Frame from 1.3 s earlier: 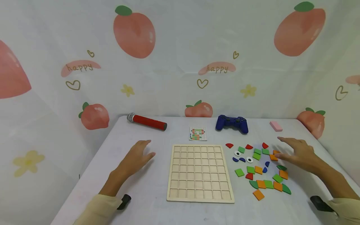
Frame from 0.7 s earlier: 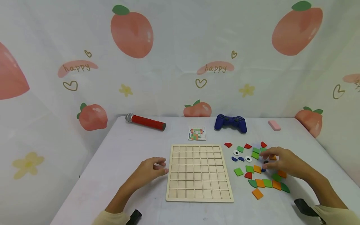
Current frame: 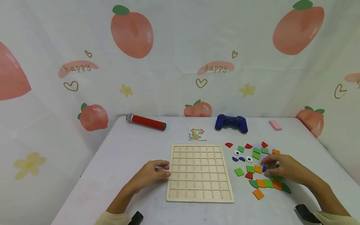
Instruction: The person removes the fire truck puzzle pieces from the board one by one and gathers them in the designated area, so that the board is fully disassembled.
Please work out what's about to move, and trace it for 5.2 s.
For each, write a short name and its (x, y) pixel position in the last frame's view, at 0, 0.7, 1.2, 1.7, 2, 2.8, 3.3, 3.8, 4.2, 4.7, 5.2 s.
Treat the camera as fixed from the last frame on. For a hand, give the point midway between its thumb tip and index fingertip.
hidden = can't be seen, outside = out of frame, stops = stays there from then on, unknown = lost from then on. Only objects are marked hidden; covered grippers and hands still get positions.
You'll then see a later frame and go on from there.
blue semicircle puzzle piece: (264, 169) (264, 168) (264, 167) (256, 162) (247, 160) (226, 158) (219, 159) (218, 160) stops
right hand: (262, 171) (261, 170) (261, 171) (254, 166) (244, 164) (222, 161) (216, 162) (215, 163) (215, 163) (224, 157) (248, 148)

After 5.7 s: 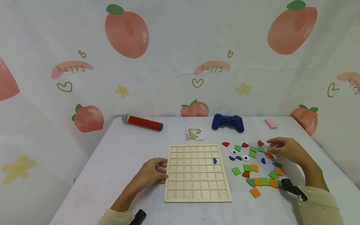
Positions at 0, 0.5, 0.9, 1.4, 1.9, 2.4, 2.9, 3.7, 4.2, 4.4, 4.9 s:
orange square puzzle piece: (272, 149) (273, 150) (273, 150) (273, 150) (270, 147) (251, 146) (228, 152) (208, 161) stops
right hand: (268, 148) (274, 152) (274, 152) (275, 152) (270, 150) (249, 148) (227, 154) (207, 163) stops

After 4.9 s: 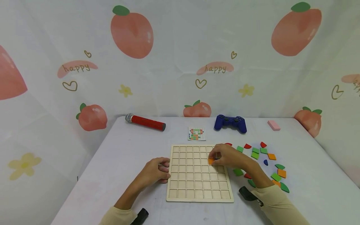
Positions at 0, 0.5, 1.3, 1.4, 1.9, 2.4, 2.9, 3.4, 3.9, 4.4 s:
red quarter-circle puzzle piece: (229, 144) (229, 144) (229, 144) (228, 145) (228, 148) (228, 148) (220, 150) (212, 154) stops
right hand: (209, 163) (213, 155) (224, 147) (225, 148) (226, 150) (226, 151) (217, 154) (209, 156) stops

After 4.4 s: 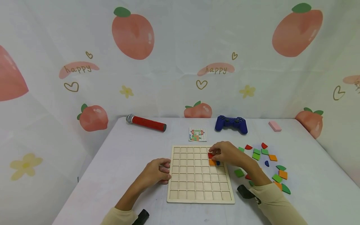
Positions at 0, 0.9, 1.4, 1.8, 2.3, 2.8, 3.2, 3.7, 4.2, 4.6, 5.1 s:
red quarter-circle puzzle piece: (248, 147) (248, 147) (248, 147) (248, 147) (248, 148) (248, 149) (243, 149) (225, 156) (214, 166) (213, 168) (212, 169)
right hand: (209, 156) (229, 149) (244, 147) (248, 149) (245, 152) (246, 152) (240, 152) (222, 158) (211, 169) stops

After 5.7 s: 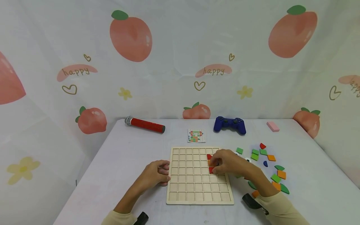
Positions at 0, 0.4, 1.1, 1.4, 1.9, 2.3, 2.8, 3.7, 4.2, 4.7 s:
green square puzzle piece: (239, 151) (239, 151) (239, 151) (239, 151) (240, 151) (240, 152) (239, 151) (215, 161) (206, 168) (205, 170)
right hand: (210, 170) (216, 163) (232, 152) (235, 152) (237, 152) (239, 153) (238, 153) (213, 162) (204, 171) (203, 173)

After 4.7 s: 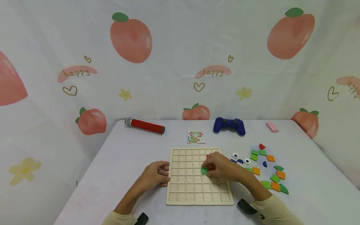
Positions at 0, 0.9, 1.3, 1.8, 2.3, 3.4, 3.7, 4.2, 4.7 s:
white disc with black dot: (236, 155) (236, 155) (236, 155) (236, 155) (235, 155) (230, 155) (222, 155) (210, 160) (204, 163)
right hand: (202, 173) (207, 164) (220, 159) (231, 157) (233, 157) (228, 156) (220, 157) (207, 162) (201, 165)

